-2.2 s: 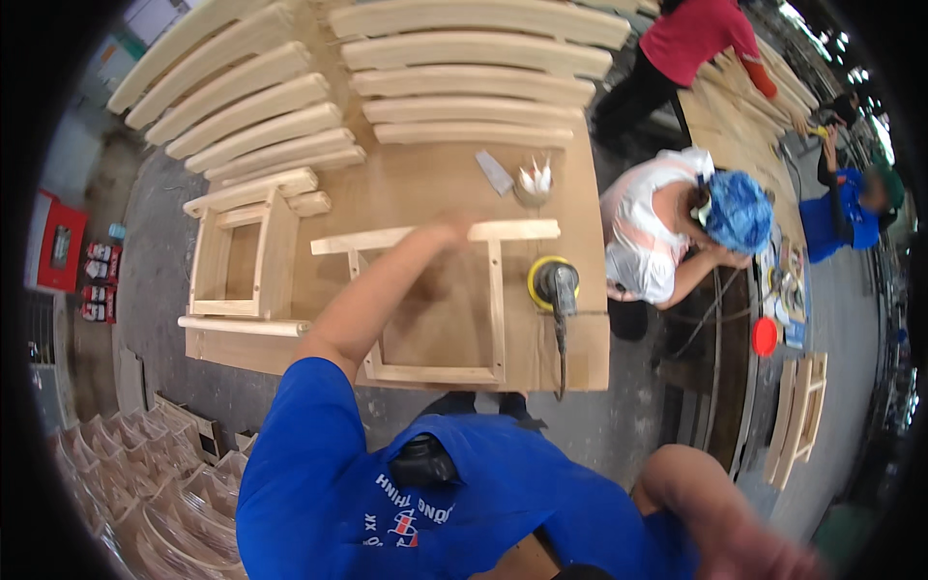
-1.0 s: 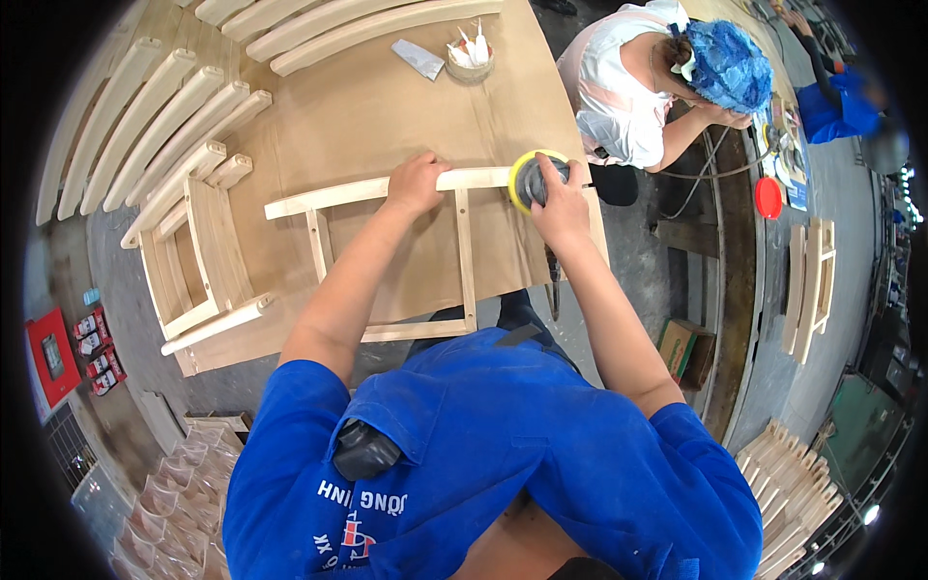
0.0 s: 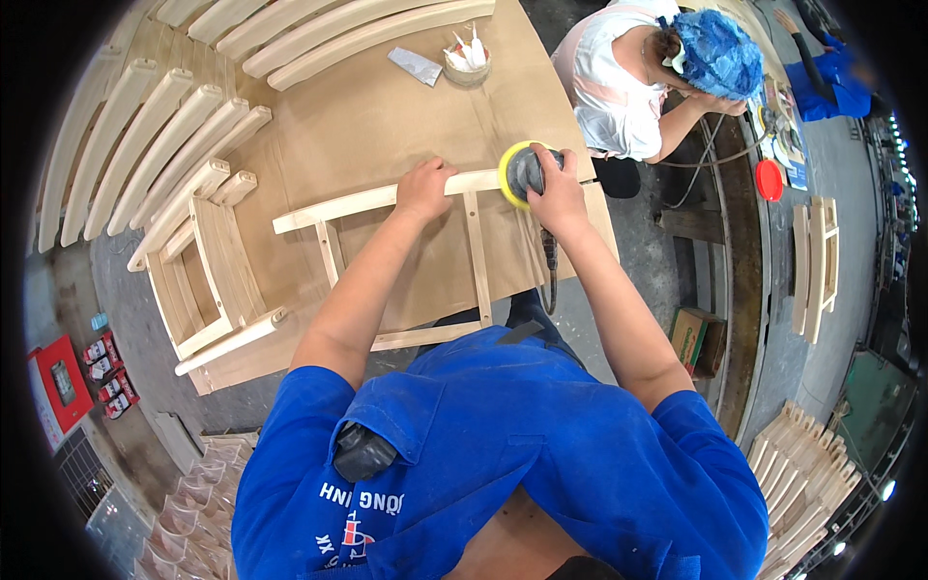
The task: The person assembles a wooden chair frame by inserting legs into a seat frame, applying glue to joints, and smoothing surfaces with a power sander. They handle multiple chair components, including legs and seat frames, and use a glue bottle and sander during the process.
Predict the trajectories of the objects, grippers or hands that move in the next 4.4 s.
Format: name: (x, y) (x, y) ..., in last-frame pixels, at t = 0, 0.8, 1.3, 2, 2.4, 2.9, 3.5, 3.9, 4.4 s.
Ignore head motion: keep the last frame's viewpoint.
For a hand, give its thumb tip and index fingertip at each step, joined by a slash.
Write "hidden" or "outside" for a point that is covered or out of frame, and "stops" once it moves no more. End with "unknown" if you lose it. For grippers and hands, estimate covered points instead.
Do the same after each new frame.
wooden chair side frame: (402, 255) (403, 253) (402, 254) (405, 254) (408, 252) (427, 214) (446, 161) (440, 173) (408, 229)
power sander with yellow pad: (529, 174) (547, 166) (546, 173) (555, 191) (590, 244) (619, 259) (615, 253) (596, 247) (602, 193)
left hand: (444, 192)/(454, 175) (443, 193)/(453, 175) (443, 193)/(454, 174) (457, 192)/(457, 168) (370, 183)/(371, 202) (429, 142)/(376, 139) (530, 229)/(520, 185) (509, 257)/(512, 208) (455, 285)/(465, 254)
right hand: (534, 192)/(537, 147) (542, 190)/(546, 144) (546, 196)/(548, 149) (564, 207)/(570, 161) (597, 257)/(608, 214) (620, 270)/(632, 233) (617, 268)/(627, 230) (600, 264)/(606, 223) (601, 207)/(615, 167)

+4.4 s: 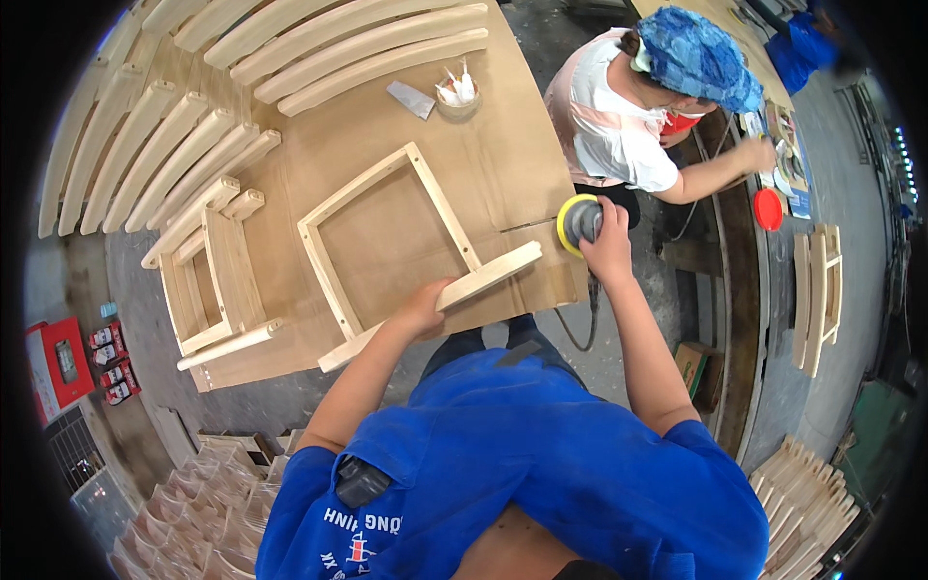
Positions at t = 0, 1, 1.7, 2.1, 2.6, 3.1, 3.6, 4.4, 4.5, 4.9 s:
power sander with yellow pad: (583, 225) (503, 163) stops
small white glue bottle: hidden (464, 89) (499, 204) (546, 306) (526, 296) (521, 299) (518, 299) (516, 297) (516, 297) (522, 290)
left hand: (440, 310)/(452, 280) (443, 306)/(432, 295) (437, 305)/(424, 283) stops
right hand: (585, 238)/(599, 199) (458, 98)/(472, 99) (510, 212)/(507, 200) (546, 315)/(550, 308) (524, 304)/(532, 298) (523, 310)/(529, 299) (523, 316)/(526, 300) (521, 314)/(524, 298) (521, 312)/(524, 297) (525, 308)/(528, 292)

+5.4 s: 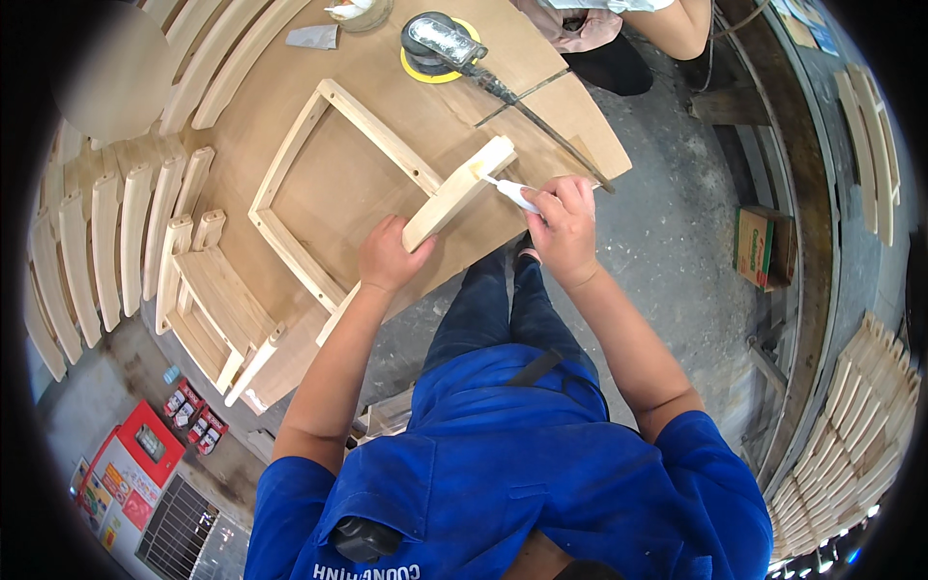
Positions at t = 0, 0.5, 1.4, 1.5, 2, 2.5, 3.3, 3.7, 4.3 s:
wooden chair side frame: (362, 203) (357, 204) (354, 184) (359, 181) (350, 172) (358, 207) stops
small white glue bottle: (516, 194) (511, 197) (489, 188) (485, 187) (488, 163) (559, 217) (524, 205) (538, 194) (549, 189)
left hand: (432, 239)/(409, 231) (427, 239)/(405, 229) (404, 220)/(396, 202) (399, 217)/(390, 199) (401, 217)/(386, 198) (426, 242)/(408, 229) stops
right hand: (529, 213)/(525, 194) (527, 216)/(524, 201) (489, 206)/(494, 203) (489, 202)/(496, 201) (491, 180)/(501, 170) (559, 230)/(567, 216) (535, 220)/(535, 203) (547, 213)/(549, 196) (557, 207)/(561, 193)

